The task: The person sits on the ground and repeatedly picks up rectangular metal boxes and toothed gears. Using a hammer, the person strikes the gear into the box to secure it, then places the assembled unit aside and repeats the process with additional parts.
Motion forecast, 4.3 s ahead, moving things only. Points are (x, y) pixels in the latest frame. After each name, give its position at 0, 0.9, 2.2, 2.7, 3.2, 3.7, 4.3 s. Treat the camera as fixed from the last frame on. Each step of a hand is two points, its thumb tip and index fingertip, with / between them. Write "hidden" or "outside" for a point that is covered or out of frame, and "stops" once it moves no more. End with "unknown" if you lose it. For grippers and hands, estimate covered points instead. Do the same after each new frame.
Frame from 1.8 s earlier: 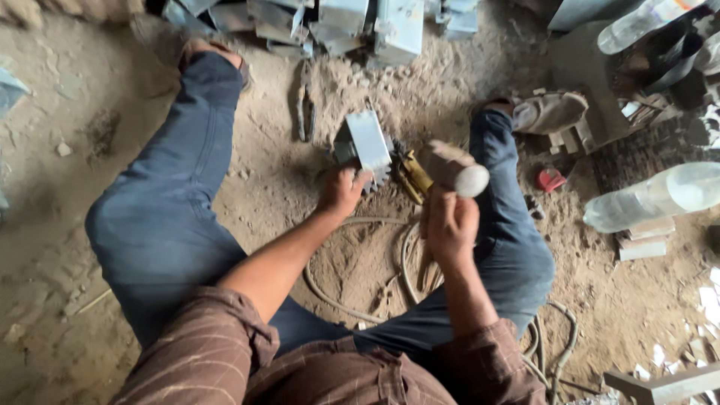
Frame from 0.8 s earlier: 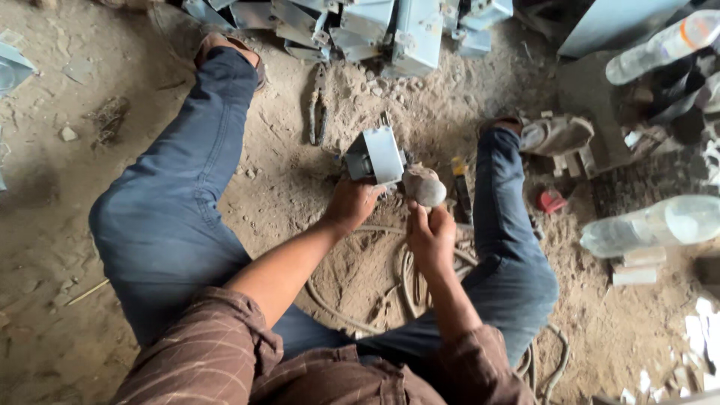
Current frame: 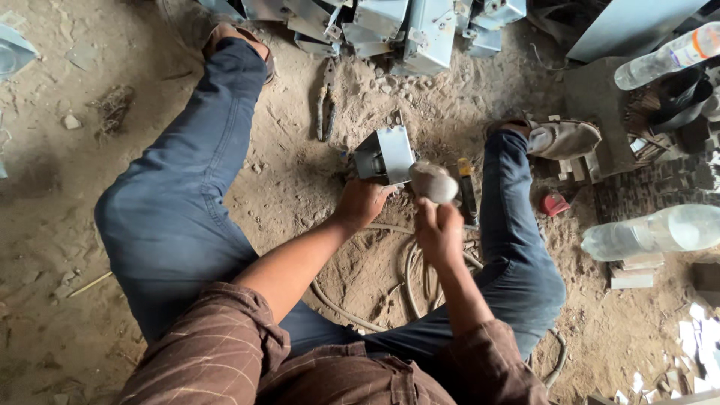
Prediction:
rectangular sheet-metal box with latch: (385, 156) (387, 159) (384, 157) (385, 162) (386, 157) (365, 214) (354, 208)
wooden-handled hammer: (434, 207) (431, 212) (413, 211) (414, 214) (417, 218) (448, 228) (451, 227)
left hand: (392, 187)/(388, 183) (393, 188)/(394, 180) (390, 192)/(390, 188) (390, 191)/(388, 189) (390, 190)/(390, 189) (380, 200)/(374, 199) (369, 198)/(364, 193)
right hand: (429, 197)/(422, 206) (420, 205)/(425, 213) (409, 203)/(410, 221) (407, 201)/(410, 216) (415, 212)/(406, 228) (452, 215)/(436, 236) (464, 221)/(434, 233)

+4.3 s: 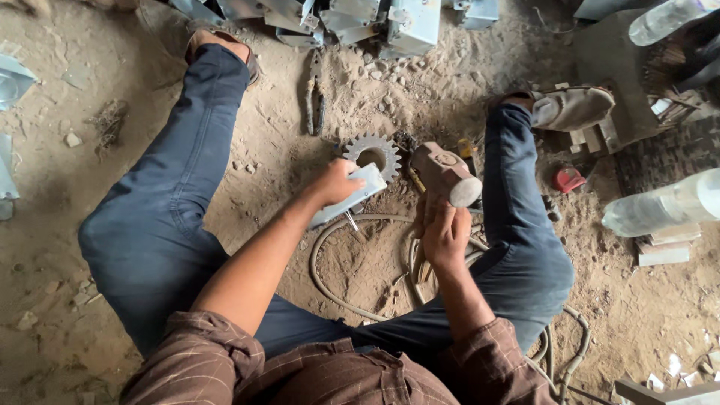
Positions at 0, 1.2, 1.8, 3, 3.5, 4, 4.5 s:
rectangular sheet-metal box with latch: (350, 195) (344, 197) (348, 202) (343, 169) (346, 177) (348, 171) (344, 168)
wooden-handled hammer: (440, 205) (424, 188) (416, 209) (445, 202) (414, 212) (421, 205) (407, 200)
left hand: (364, 183)/(360, 179) (358, 188)/(356, 180) (366, 226)/(372, 232) (341, 179)/(350, 145) (338, 166)/(353, 148) stops
right hand: (451, 198)/(424, 213) (425, 171)/(406, 192) (397, 193)/(395, 197) (455, 212)/(431, 186) (418, 197)/(404, 210) (424, 201)/(406, 212) (407, 193)/(401, 204)

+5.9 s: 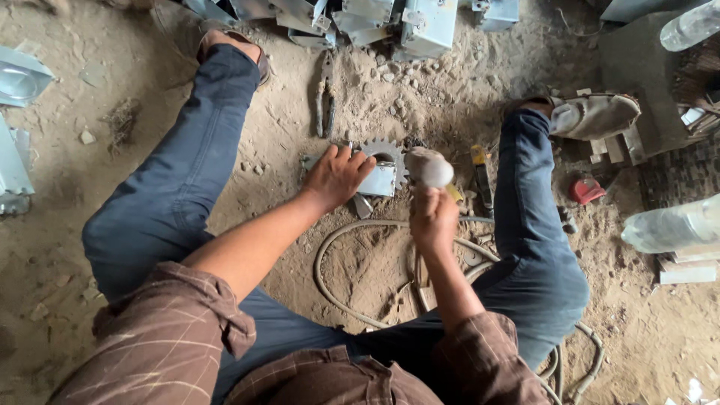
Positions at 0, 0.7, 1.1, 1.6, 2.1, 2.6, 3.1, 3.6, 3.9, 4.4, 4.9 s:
rectangular sheet-metal box with latch: (358, 179) (354, 181) (355, 199) (340, 196) (342, 214) (347, 207) (352, 189) (356, 189) (358, 189) (376, 190) (370, 227)
wooden-handled hammer: (428, 196) (424, 220) (415, 253) (404, 286) stops
left hand: (356, 178)/(369, 162) (345, 184)/(362, 159) (358, 194)/(342, 174) (315, 186)/(349, 177) (318, 193)/(353, 191) (326, 191)/(359, 189) (324, 177)/(367, 182) (327, 177)/(358, 183) (326, 177)/(356, 180) (359, 199)/(348, 191) (368, 221)/(382, 196)
right hand: (431, 189)/(419, 204) (418, 195)/(414, 221) (401, 234)/(411, 240) (391, 224)/(390, 215) (382, 222)/(377, 213) (383, 220)/(379, 205) (378, 234)/(375, 207) (384, 249)/(377, 207) (383, 249)/(379, 204) (405, 225)/(405, 208) (395, 226)/(399, 201)

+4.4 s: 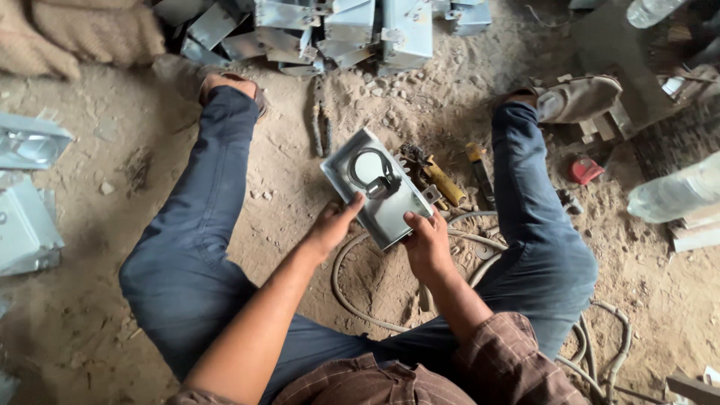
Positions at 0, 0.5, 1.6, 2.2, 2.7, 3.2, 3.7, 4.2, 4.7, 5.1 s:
rectangular sheet-metal box with latch: (377, 188) (375, 224) (364, 182) (360, 185) (363, 182) (363, 176) (362, 182) (361, 180) (360, 183) (349, 193)
wooden-handled hammer: (424, 290) (424, 290) (447, 211) (413, 222) (418, 214) (427, 192) (421, 184) (421, 190) (423, 228) (428, 238)
left hand: (362, 198)/(350, 193) (372, 219)/(383, 193) (364, 174)/(373, 159) (365, 178)/(372, 163) (364, 174)/(372, 160) (365, 175)/(366, 161) (365, 175)/(368, 164) (364, 175)/(368, 165) (364, 171)/(369, 158) (350, 184)/(349, 159)
right hand: (408, 217)/(406, 202) (399, 220)/(400, 197) (445, 204)/(428, 219) (420, 211)/(411, 235) (423, 205)/(413, 230) (426, 190)/(417, 210) (423, 187)/(416, 209) (420, 193)/(416, 209) (418, 211)/(413, 228) (417, 223)/(426, 237)

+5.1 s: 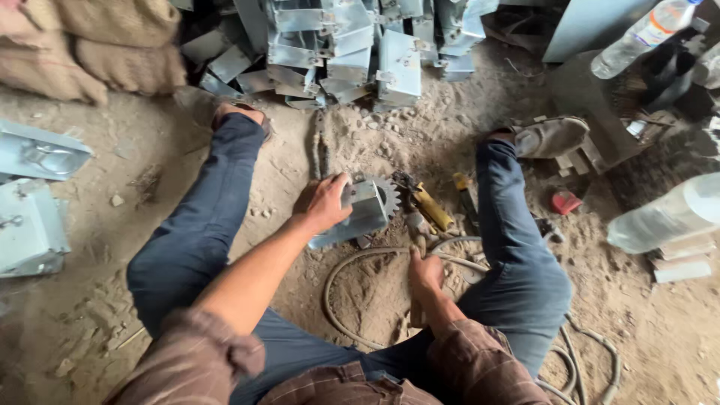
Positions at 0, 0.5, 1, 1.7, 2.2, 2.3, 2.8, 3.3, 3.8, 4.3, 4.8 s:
rectangular sheet-metal box with latch: (349, 215) (367, 236) (344, 217) (349, 223) (351, 224) (352, 225) (356, 220) (357, 218) (371, 222) stops
wooden-handled hammer: (420, 253) (393, 256) stops
left hand: (349, 207)/(349, 184) (330, 225)/(332, 209) (319, 205)/(343, 205) (325, 218)/(361, 218) (328, 219)/(363, 221) (328, 221)/(362, 224) (331, 218)/(362, 230) (336, 215)/(366, 227) (352, 236)/(360, 244) (344, 212)/(364, 226) (352, 222)/(363, 215)
right hand: (414, 248)/(422, 263) (406, 240)/(406, 225) (418, 225)/(376, 210) (369, 258)/(364, 229) (371, 256)/(366, 228) (372, 256)/(367, 227) (381, 238)/(379, 215) (409, 223)/(386, 207) (400, 228)/(398, 225) (397, 230)/(397, 227) (411, 220)/(405, 222)

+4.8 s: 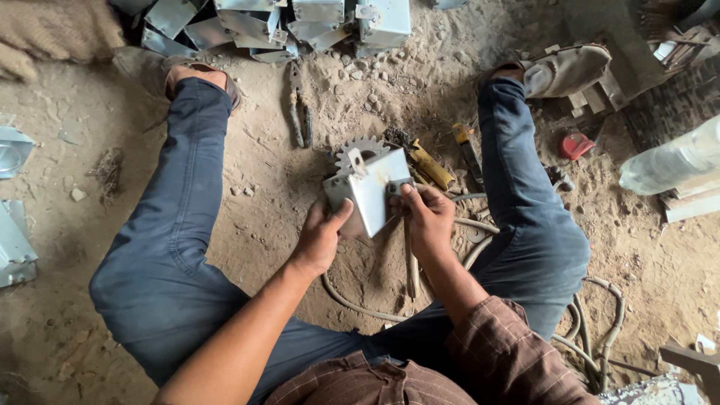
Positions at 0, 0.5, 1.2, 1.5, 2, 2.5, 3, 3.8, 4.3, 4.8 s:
rectangular sheet-metal box with latch: (369, 191) (344, 190) (361, 195) (359, 187) (359, 185) (353, 200) (357, 193) (351, 218) (428, 19) outside
left hand: (344, 200)/(355, 187) (283, 185)/(312, 170) (297, 184)/(332, 180) (293, 180)/(332, 180) (292, 176)/(327, 173) (363, 193)/(353, 183) (363, 192)/(354, 168) (295, 183)/(301, 170) (306, 167)/(301, 154) (344, 197)/(336, 183)
right hand: (410, 188)/(404, 189) (442, 167)/(418, 176) (429, 197)/(401, 196) (429, 184)/(405, 193) (426, 173)/(396, 180) (418, 171)/(402, 167) (403, 194)/(379, 178) (425, 194)/(372, 201) (450, 24)/(447, 34) outside

